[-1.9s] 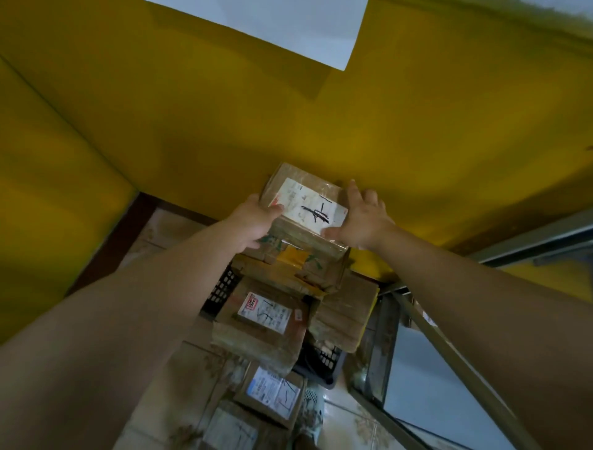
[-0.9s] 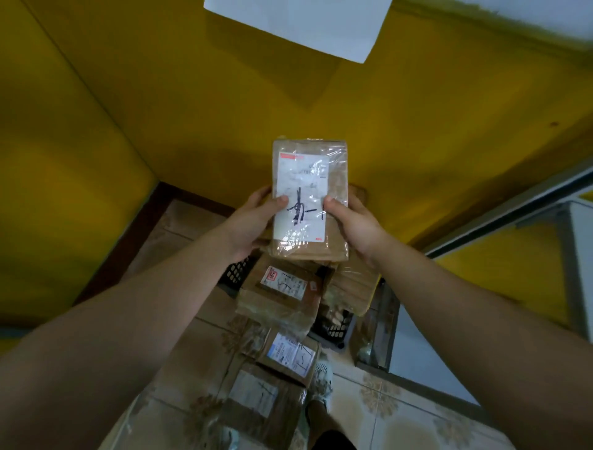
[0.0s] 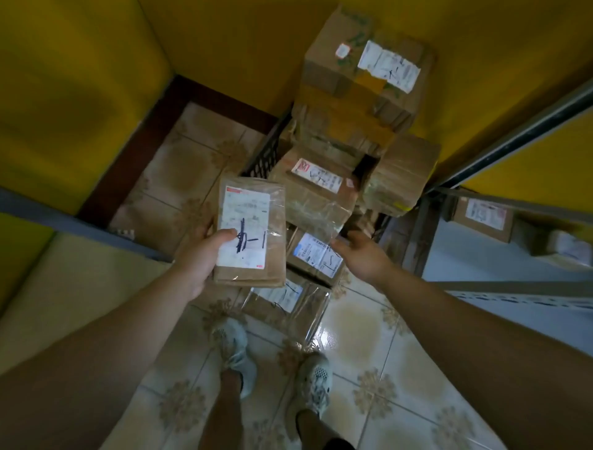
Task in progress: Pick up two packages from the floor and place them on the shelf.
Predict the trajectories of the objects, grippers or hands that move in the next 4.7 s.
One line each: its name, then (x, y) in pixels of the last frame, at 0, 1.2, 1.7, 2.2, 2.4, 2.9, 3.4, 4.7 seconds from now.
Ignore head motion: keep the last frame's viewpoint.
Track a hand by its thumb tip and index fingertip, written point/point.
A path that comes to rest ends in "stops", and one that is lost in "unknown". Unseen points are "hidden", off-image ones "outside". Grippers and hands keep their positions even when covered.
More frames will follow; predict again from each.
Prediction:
plastic-wrapped parcel with red-cornered white label: (250, 232) (263, 254) (263, 256) (270, 262) (272, 261) (247, 266) hidden hidden
small cardboard box with blue-cornered label marked 1-7: (316, 256) (318, 255) (320, 255) (341, 268) (354, 274) (396, 261) hidden hidden
left hand: (236, 232)/(232, 223) (252, 252)/(255, 247) (253, 253)/(256, 247) (260, 258)/(261, 250) (261, 256)/(257, 244) (225, 264)/(230, 246) unknown
right hand: (330, 238)/(338, 235) (323, 253)/(336, 259) (331, 259)/(349, 264) (357, 269)/(378, 272) (370, 278)/(394, 280) (447, 296)/(476, 278) unknown

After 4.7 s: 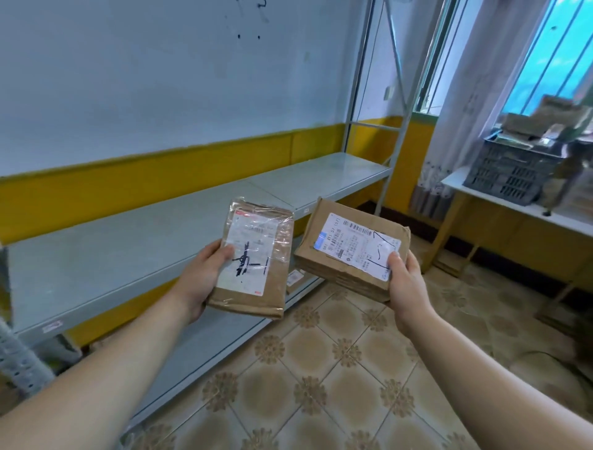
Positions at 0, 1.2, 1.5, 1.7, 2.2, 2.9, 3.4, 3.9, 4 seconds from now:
plastic-wrapped parcel with red-cornered white label: (253, 260) (198, 199) (130, 212) (108, 213) (111, 195) (100, 189) (77, 188) (55, 187) (55, 187)
small cardboard box with blue-cornered label marked 1-7: (354, 249) (244, 201) (190, 212) (174, 220) (163, 214) (157, 210) (160, 207) (155, 209) (154, 210)
left hand: (232, 245)/(239, 243) (169, 216)/(171, 217) (108, 229)/(109, 234) (86, 231)/(88, 237) (125, 227)/(97, 234) (112, 234)/(96, 217) (99, 220)/(75, 209) (78, 215)/(53, 205) (76, 214)/(53, 202)
right hand: (393, 252)/(397, 244) (264, 189)/(265, 188) (208, 199)/(210, 200) (189, 207)/(196, 207) (163, 221)/(158, 208) (147, 211)/(153, 201) (150, 208)/(162, 200) (147, 212)/(156, 201) (146, 211)/(157, 201)

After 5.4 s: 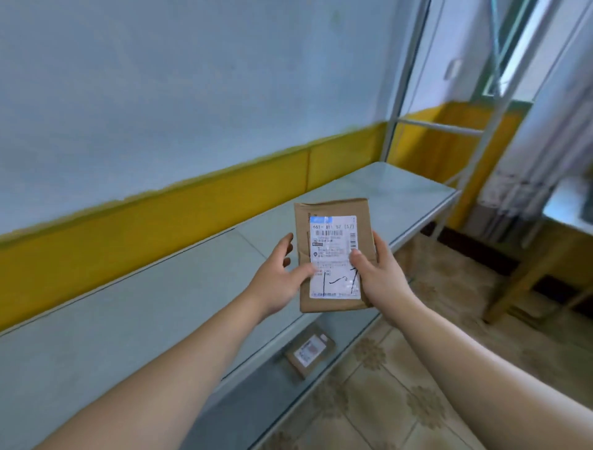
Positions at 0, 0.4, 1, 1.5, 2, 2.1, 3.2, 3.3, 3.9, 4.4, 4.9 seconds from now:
small cardboard box with blue-cornered label marked 1-7: (335, 255) (484, 242) (499, 228) (445, 274) (372, 313) (363, 315) (340, 302) (336, 298) (321, 287) (318, 284) (327, 288)
left hand: (319, 259)/(294, 226) (458, 246)/(443, 217) (480, 235)/(464, 229) (443, 284)/(425, 288) (371, 327)/(355, 327) (355, 333)/(342, 331) (329, 333)/(314, 327) (329, 334)/(314, 327) (330, 332)/(310, 324) (331, 332)/(311, 325) (334, 330)/(317, 322)
right hand: (351, 248)/(367, 226) (503, 239)/(521, 227) (512, 225)/(523, 222) (453, 270)/(449, 265) (376, 309)/(372, 304) (368, 310)/(364, 303) (345, 313)/(333, 300) (337, 310)/(328, 296) (313, 297)/(313, 284) (309, 294)/(309, 281) (328, 301)/(324, 288)

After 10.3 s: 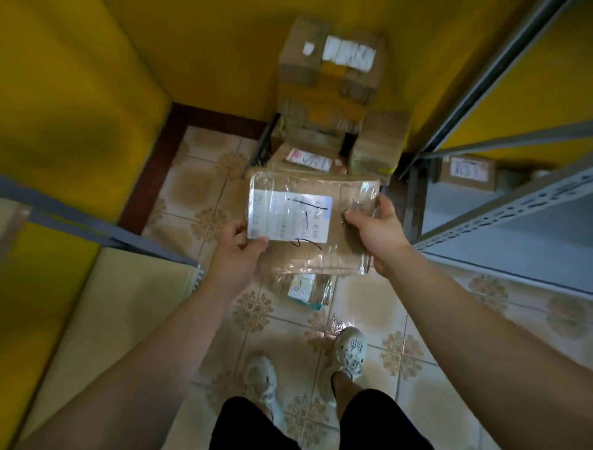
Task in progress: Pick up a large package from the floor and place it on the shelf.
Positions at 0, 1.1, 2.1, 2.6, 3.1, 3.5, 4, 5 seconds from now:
large taped cardboard box marked 1-6: (313, 223) hidden hidden hidden hidden hidden hidden outside

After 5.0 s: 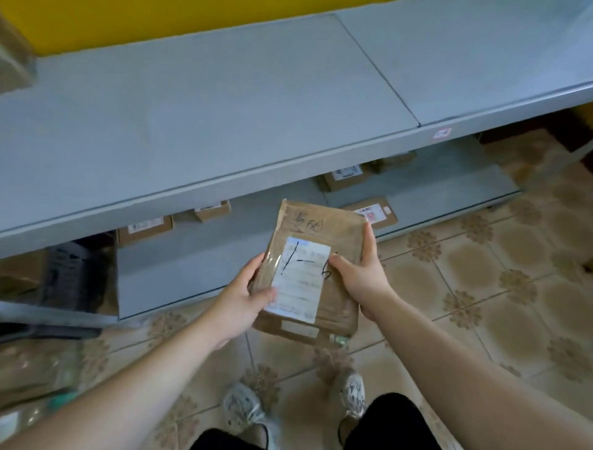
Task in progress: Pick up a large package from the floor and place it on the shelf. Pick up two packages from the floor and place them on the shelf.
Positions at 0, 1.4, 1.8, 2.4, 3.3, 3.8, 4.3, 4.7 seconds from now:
large taped cardboard box marked 1-6: (309, 271) (283, 221) (280, 204) (276, 191) (266, 194) (266, 194) hidden hidden
left hand: (276, 286)/(268, 248) (249, 242)/(237, 231) (249, 242)/(236, 230) (249, 244)/(236, 230) (220, 287)/(204, 273) outside unknown
right hand: (330, 251)/(368, 217) (280, 229)/(283, 207) (269, 211)/(278, 191) (261, 195)/(273, 181) (235, 251)/(239, 228) outside unknown

